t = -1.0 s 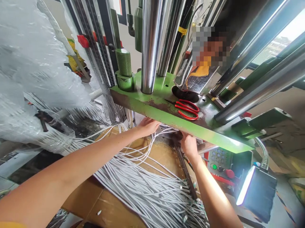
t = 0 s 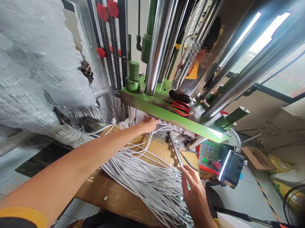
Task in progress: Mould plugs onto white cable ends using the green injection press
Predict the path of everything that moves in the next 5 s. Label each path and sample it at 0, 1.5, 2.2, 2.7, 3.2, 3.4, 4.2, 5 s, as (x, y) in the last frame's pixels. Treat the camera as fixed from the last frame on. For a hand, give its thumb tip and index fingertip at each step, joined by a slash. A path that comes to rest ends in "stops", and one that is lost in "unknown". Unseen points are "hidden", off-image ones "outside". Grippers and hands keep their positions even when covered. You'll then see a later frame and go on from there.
long metal jig bar: (177, 153) (177, 153) (177, 153) (177, 153) (175, 150) (169, 146) (168, 151) (168, 151)
small bunch of white cables: (154, 130) (151, 138) stops
small bunch of white cables: hidden hidden hidden hidden hidden hidden (150, 174) (146, 211)

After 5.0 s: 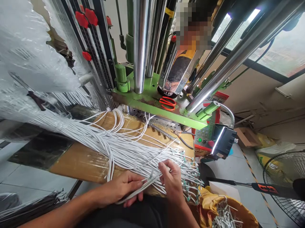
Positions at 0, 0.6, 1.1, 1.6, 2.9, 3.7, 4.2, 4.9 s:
long metal jig bar: (163, 132) (163, 132) (162, 134) hidden (159, 146) stops
small bunch of white cables: (145, 184) (137, 157) (138, 159) (147, 171) (144, 156) (146, 162) (144, 156) (145, 156)
left hand: (146, 181)/(142, 198) (149, 154)/(149, 157) (148, 158)/(151, 157) (151, 168)/(160, 168) (153, 152)/(151, 153) (149, 156)/(158, 156) (150, 145)/(152, 145) (151, 145)/(155, 139)
right hand: (157, 164)/(158, 173) (165, 148)/(164, 150) (173, 146)/(170, 144) unknown

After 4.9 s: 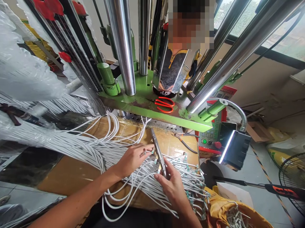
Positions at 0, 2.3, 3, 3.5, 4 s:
long metal jig bar: (159, 153) (166, 162) stops
small bunch of white cables: (144, 126) (152, 111) (150, 116) (149, 116) (145, 111)
small bunch of white cables: (142, 166) (149, 159) stops
left hand: (149, 152)/(153, 146) (154, 128)/(157, 116) (152, 121)/(152, 119) (152, 118)/(153, 122) (145, 113)/(148, 118)
right hand: (156, 174)/(159, 159) (168, 118)/(170, 114) unknown

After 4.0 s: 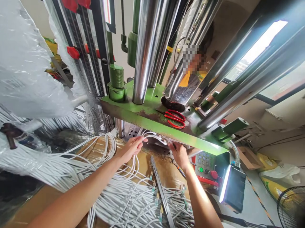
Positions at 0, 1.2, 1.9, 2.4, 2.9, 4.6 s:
long metal jig bar: (161, 141) (167, 166) (167, 167) (169, 168) (170, 171) (170, 171)
small bunch of white cables: (146, 136) (162, 166) (162, 171) (98, 151) (97, 121) hidden
small bunch of white cables: (142, 185) (142, 185) (142, 185) (142, 185) (144, 190) (152, 144)
left hand: (146, 138)/(148, 142) (163, 174)/(159, 180) (166, 180)/(160, 188) (99, 142)/(100, 145) (114, 134)/(102, 124) (152, 131)/(149, 127)
right hand: (170, 145)/(172, 151) (189, 184)/(183, 193) (190, 187)/(184, 196) (180, 190)/(180, 187) (171, 221)/(167, 208) (167, 135)/(166, 131)

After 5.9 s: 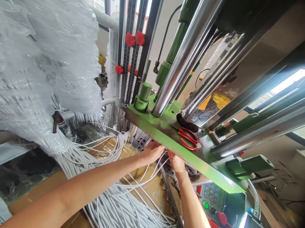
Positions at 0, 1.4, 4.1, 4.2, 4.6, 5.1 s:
small bunch of white cables: (158, 163) (159, 160) (151, 168) stops
right hand: (169, 150)/(168, 146) (176, 158)/(174, 155) outside unknown

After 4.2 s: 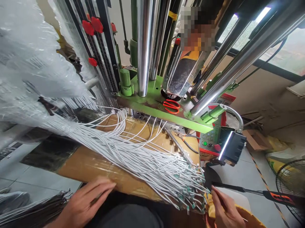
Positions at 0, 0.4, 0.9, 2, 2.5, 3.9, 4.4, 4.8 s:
small bunch of white cables: hidden hidden (150, 148) (155, 147) (157, 157) (156, 151) (159, 143) (151, 162)
left hand: (109, 189)/(120, 183) (150, 151)/(157, 149) (145, 153)/(149, 153) (159, 148)/(156, 155) (161, 160)/(156, 169) (155, 154)/(159, 152) (161, 147)/(161, 148) (152, 159)/(153, 168)

